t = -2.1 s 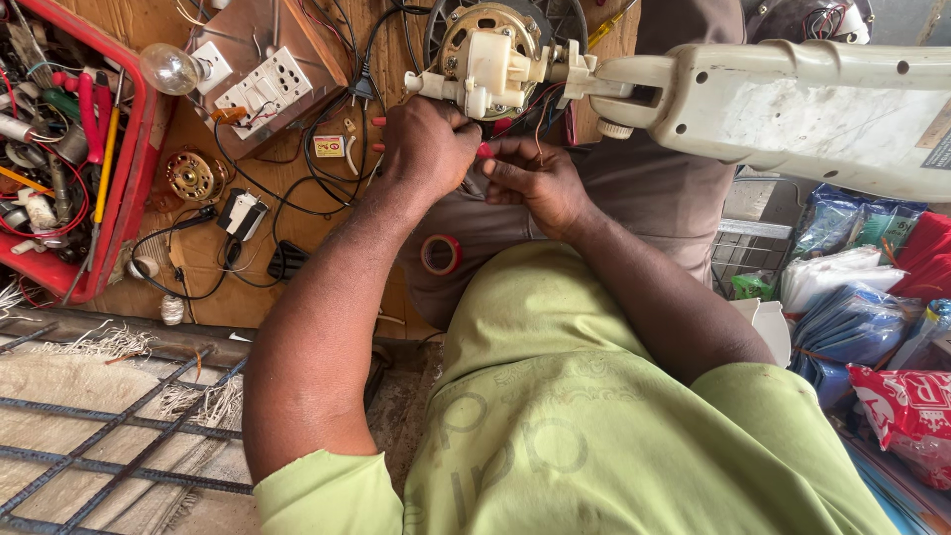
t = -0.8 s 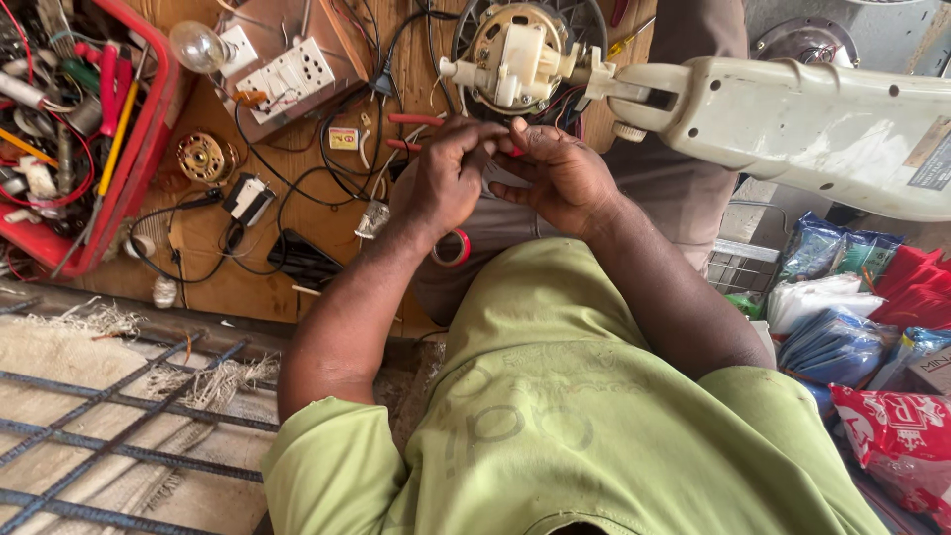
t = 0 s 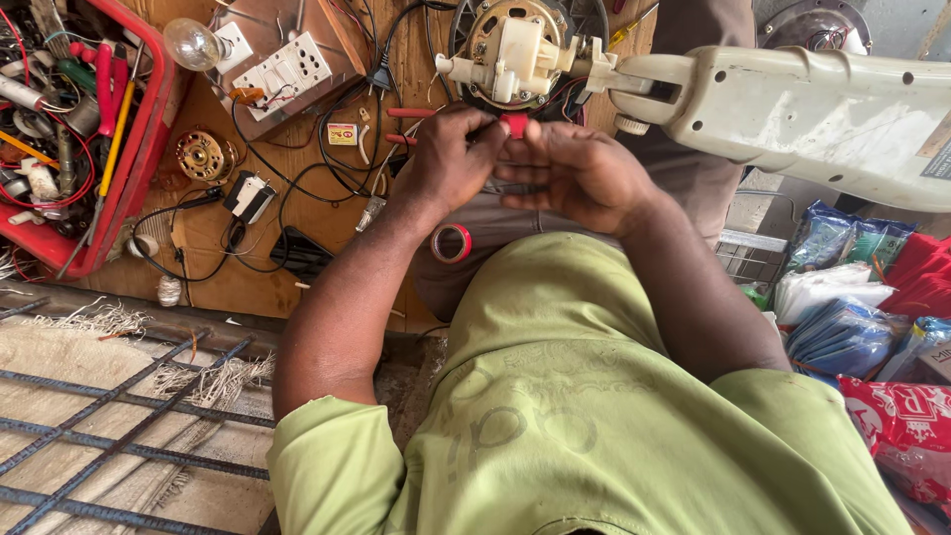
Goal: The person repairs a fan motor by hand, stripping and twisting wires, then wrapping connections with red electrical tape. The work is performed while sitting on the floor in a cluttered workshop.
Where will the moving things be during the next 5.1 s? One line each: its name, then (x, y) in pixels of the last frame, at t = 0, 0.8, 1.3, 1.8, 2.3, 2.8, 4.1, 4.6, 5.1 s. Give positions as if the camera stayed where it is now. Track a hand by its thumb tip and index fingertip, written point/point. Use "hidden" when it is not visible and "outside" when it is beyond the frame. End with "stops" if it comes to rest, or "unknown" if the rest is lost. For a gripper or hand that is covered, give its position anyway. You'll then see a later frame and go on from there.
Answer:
strip of red electrical tape: (514, 125) (526, 115) (514, 125) (510, 119) (499, 136) (506, 140) hidden (527, 106) (507, 108)
left hand: (499, 127)/(496, 131) (502, 113)/(481, 108) (497, 117)/(476, 117) (493, 119)/(471, 125) (484, 120)/(477, 132) (497, 126)/(495, 121) (516, 112)/(512, 101) (513, 102)/(496, 109) (490, 114)/(475, 105)
right hand: (540, 136)/(521, 142) (530, 160)/(523, 138) (523, 157)/(519, 126) (509, 164)/(501, 121) (500, 152)/(494, 138) (514, 154)/(504, 159) (517, 77)/(515, 103) (531, 162)/(523, 114) (521, 178)/(512, 115)

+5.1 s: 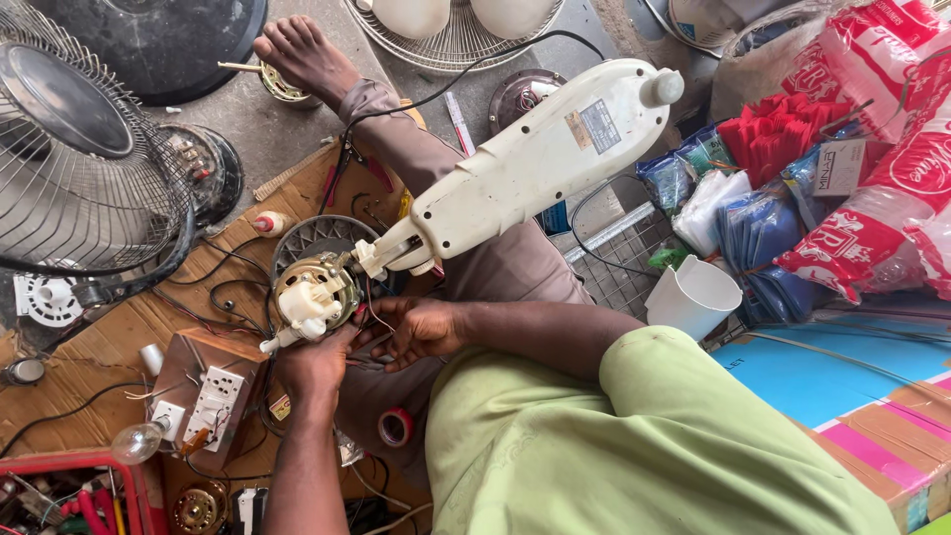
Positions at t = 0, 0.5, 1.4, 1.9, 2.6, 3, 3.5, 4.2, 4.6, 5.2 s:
strip of red electrical tape: (361, 314) hidden hidden (369, 336) (370, 337) (366, 335) (369, 333) (368, 317) (367, 308) (356, 324)
left hand: (352, 328)/(340, 330) (359, 323)/(338, 331) (366, 319)/(343, 323) (359, 328)/(358, 338) (353, 339)/(353, 339) (350, 331)/(350, 333) (350, 337)/(349, 327) (360, 322)/(360, 322) (355, 319)/(355, 328) (354, 323)/(347, 331)
right hand: (395, 353)/(357, 321) (391, 351)/(354, 317) (396, 344)/(374, 319) (379, 344)/(369, 330) (384, 343)/(384, 341) (381, 344)/(378, 344) (385, 335)/(386, 337) (337, 321)/(355, 330) (393, 337)/(382, 327) (377, 329)/(367, 314)

